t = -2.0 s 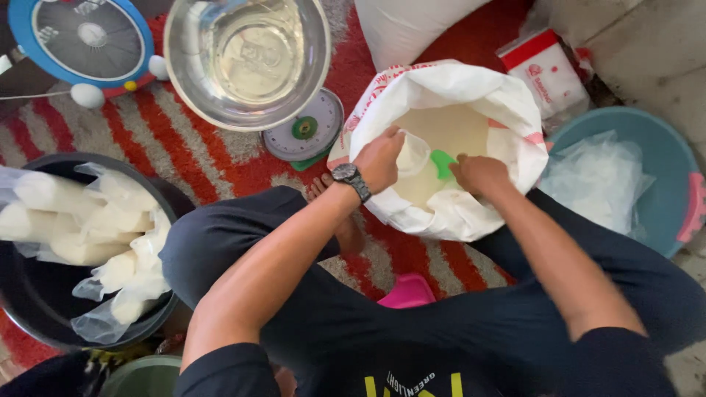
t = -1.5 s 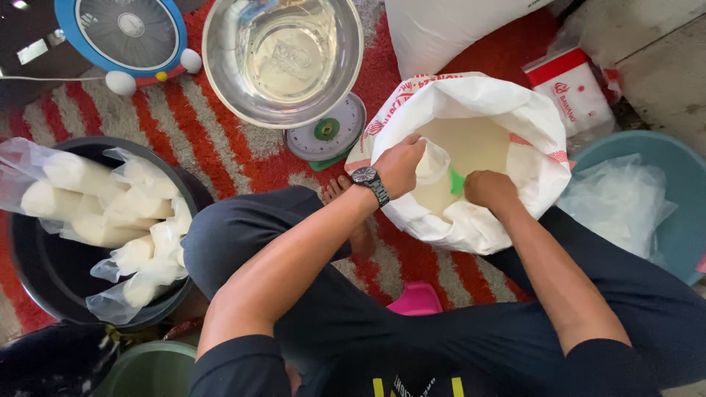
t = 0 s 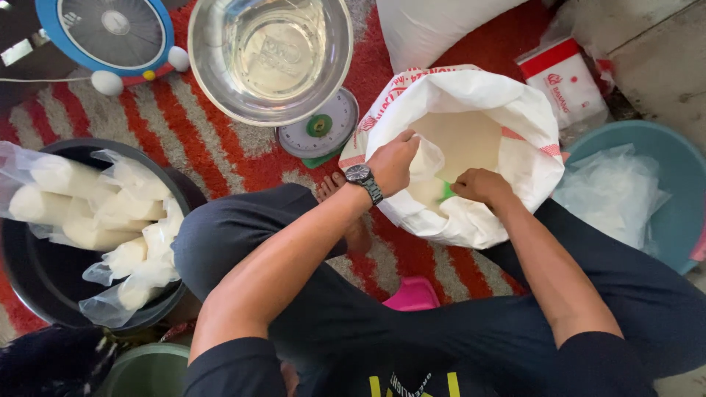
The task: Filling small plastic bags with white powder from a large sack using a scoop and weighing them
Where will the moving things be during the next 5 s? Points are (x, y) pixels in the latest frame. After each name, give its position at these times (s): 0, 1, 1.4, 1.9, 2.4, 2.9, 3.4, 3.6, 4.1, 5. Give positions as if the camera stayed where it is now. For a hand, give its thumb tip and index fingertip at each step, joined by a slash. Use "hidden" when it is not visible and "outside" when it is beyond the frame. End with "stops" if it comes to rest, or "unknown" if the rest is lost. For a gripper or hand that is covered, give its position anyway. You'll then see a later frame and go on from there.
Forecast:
green plastic scoop: (446, 191) (449, 177) (455, 162) (464, 158) (433, 162) (476, 148) (434, 133) (434, 134) (460, 152) (437, 189)
left hand: (404, 165)/(416, 136) (402, 166)/(419, 142) (403, 159)/(407, 129) (406, 158)/(420, 140) (403, 163)/(417, 143) (403, 165)/(416, 136) (402, 161)/(413, 154) (403, 159)/(408, 152) (395, 154)/(409, 134) (407, 155)/(421, 126)
right hand: (456, 187)/(459, 191) (463, 177)/(463, 182) (477, 167)/(481, 179) (502, 163)/(507, 181) (463, 177)/(464, 180) (503, 166)/(503, 170) (441, 148)/(459, 162) (446, 153)/(456, 166) (483, 163)/(485, 160) (451, 185)/(457, 194)

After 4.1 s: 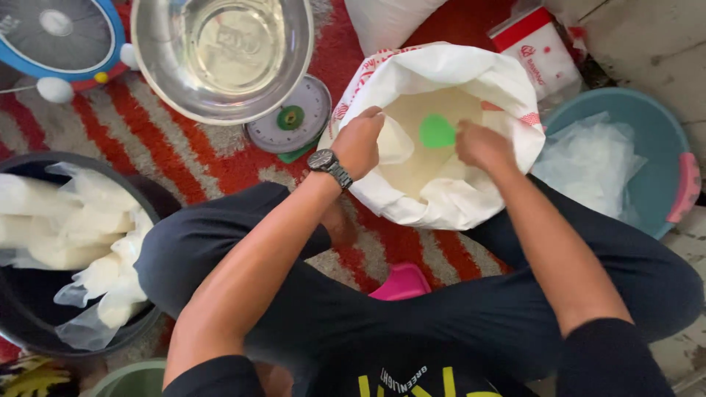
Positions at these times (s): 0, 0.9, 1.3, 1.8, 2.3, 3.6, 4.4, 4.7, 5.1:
green plastic scoop: (439, 132) (419, 173) (462, 140) (435, 146) (427, 151) (407, 151) (420, 132) (433, 126) (427, 137)
small clear plastic bag of white powder: (394, 140) (405, 136) (409, 135) (397, 139) (402, 143) (407, 137) (406, 149) (404, 134) (399, 125)
left hand: (371, 141)/(383, 119) (382, 141)/(394, 109) (383, 141)/(398, 117) (380, 145)/(394, 132) (389, 149)/(402, 128) (384, 153)/(401, 131) (388, 152)/(398, 133) (385, 145)/(391, 132) (380, 138)/(387, 130)
right hand: (463, 142)/(465, 139) (432, 167)/(439, 176) (497, 143)/(498, 159) (475, 148)/(484, 169) (463, 157)/(472, 173) (431, 159)/(424, 157) (430, 151)/(432, 151) (462, 135)/(451, 124) (445, 142)/(454, 143)

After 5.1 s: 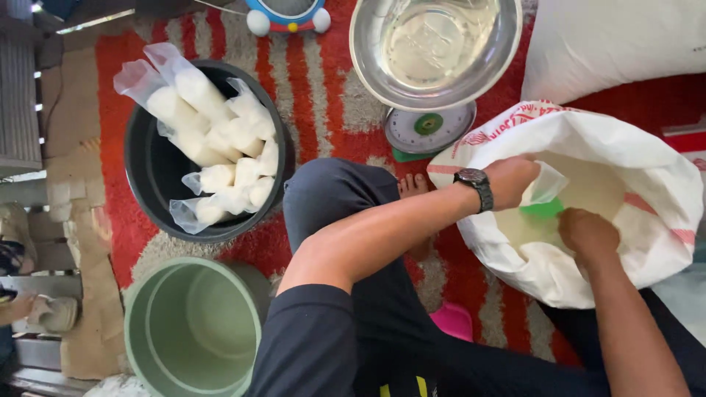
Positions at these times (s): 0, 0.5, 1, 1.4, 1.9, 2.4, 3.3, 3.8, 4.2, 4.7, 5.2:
green plastic scoop: (544, 207) (527, 228) (596, 228) (573, 212) (569, 207) (597, 207) (550, 223) stops
small clear plastic bag of white powder: (545, 183) (547, 184) (537, 198) (534, 195) (531, 195) (536, 199) (599, 194) (624, 196) (629, 196) (683, 188) (485, 35)
left hand: (519, 185)/(529, 182) (517, 186)/(526, 182) (510, 192)/(534, 177) (513, 194)/(537, 178) (509, 194)/(533, 179) (507, 195)/(535, 178) (555, 211)/(567, 200) (594, 204)/(621, 173) (609, 186)/(617, 184) (630, 209)/(666, 179) (521, 302)/(519, 296)
right hand: (563, 221)/(568, 227) (549, 234)/(549, 231) (663, 255)/(643, 257) (627, 233)/(632, 251) (629, 228)/(628, 246) (657, 239)/(654, 250) (619, 194)/(619, 190) (653, 203)/(642, 194) (635, 221)/(623, 217) (636, 175)/(638, 166) outside

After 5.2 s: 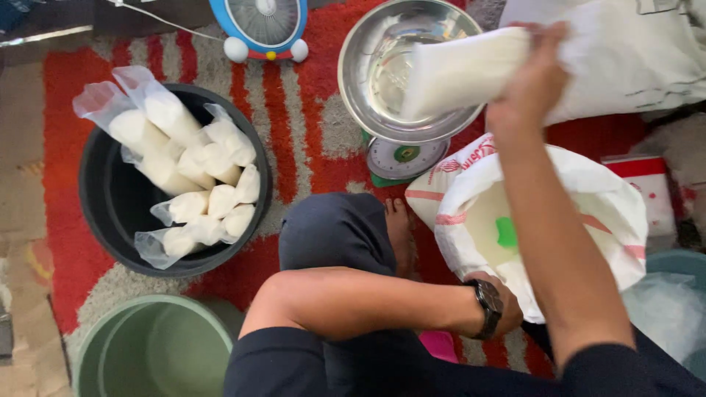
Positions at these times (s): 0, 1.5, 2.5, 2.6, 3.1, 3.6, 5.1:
small clear plastic bag of white powder: (469, 72) (436, 114) (436, 114) (436, 114) (425, 83) (581, 136) (501, 247)
left hand: (498, 324)/(495, 317) (465, 293)/(459, 287) (466, 282)/(472, 267) (468, 284)/(470, 267) (470, 276)/(468, 264) (481, 285)/(485, 280) (498, 228)/(495, 230)
right hand: (566, 31)/(522, 29) (556, 183)/(558, 173) (521, 181)/(517, 176) (521, 155)/(522, 148) (477, 51)/(476, 66) outside (499, 270)/(504, 267)

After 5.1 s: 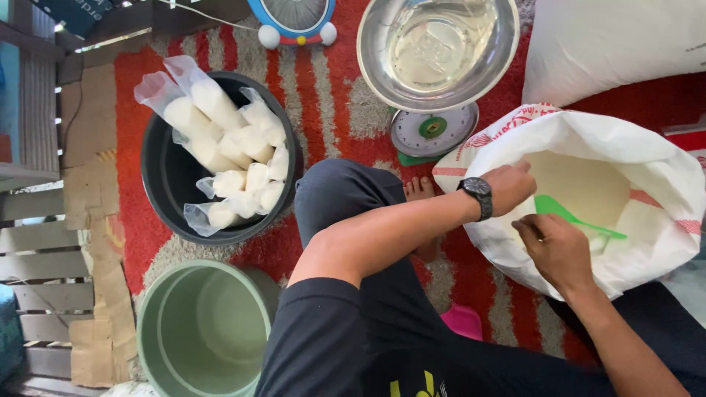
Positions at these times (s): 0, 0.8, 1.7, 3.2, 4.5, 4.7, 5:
green plastic scoop: (558, 213) (558, 213) (529, 236) (582, 204) (614, 215) (544, 229) (544, 229)
small clear plastic bag of white powder: (523, 210) (517, 211) (506, 210) (515, 202) (521, 208) (521, 214) (546, 210)
left hand: (520, 193)/(517, 195) (510, 196)/(514, 190) (491, 196)/(508, 189) (496, 194)/(503, 191) (503, 198)/(511, 195) (505, 200)/(507, 198) (534, 215)/(531, 200)
right hand: (518, 228)/(524, 225) (523, 227)/(527, 222) (553, 245)/(549, 248) (599, 233)/(610, 255) (589, 225)/(610, 220) (537, 224)/(538, 212) (559, 209)/(558, 208)

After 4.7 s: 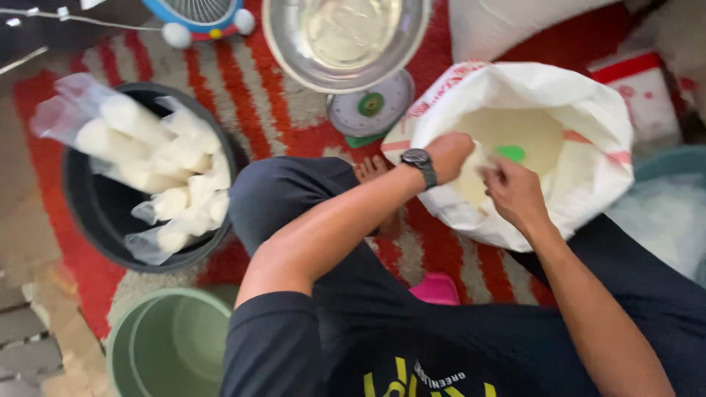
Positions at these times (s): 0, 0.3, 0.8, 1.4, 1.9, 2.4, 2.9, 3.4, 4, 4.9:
green plastic scoop: (510, 154) (510, 154) (510, 154) (510, 154) (510, 154) (510, 154) (510, 154) (510, 154) (522, 163) (531, 170)
small clear plastic bag of white powder: (477, 168) (494, 159) (541, 169) (532, 164) (563, 173) (570, 182) (562, 161) (484, 55) (382, 24) (387, 38)
left hand: (460, 157)/(462, 155) (489, 166)/(483, 152) (541, 172)/(534, 172) (537, 148)/(543, 112) (556, 165)/(571, 150) (566, 166)/(567, 164) (515, 104)/(514, 123) (450, 108)/(452, 5) (349, 57)/outside (416, 17)/outside
right hand: (491, 174)/(491, 162) (508, 155)/(507, 154) (509, 178)/(524, 158) (567, 138)/(537, 135) (579, 146)/(579, 99) (538, 168)/(544, 137) (655, 121)/(596, 121) (534, 38)/(527, 9) (413, 16)/outside (538, 155)/(536, 153)

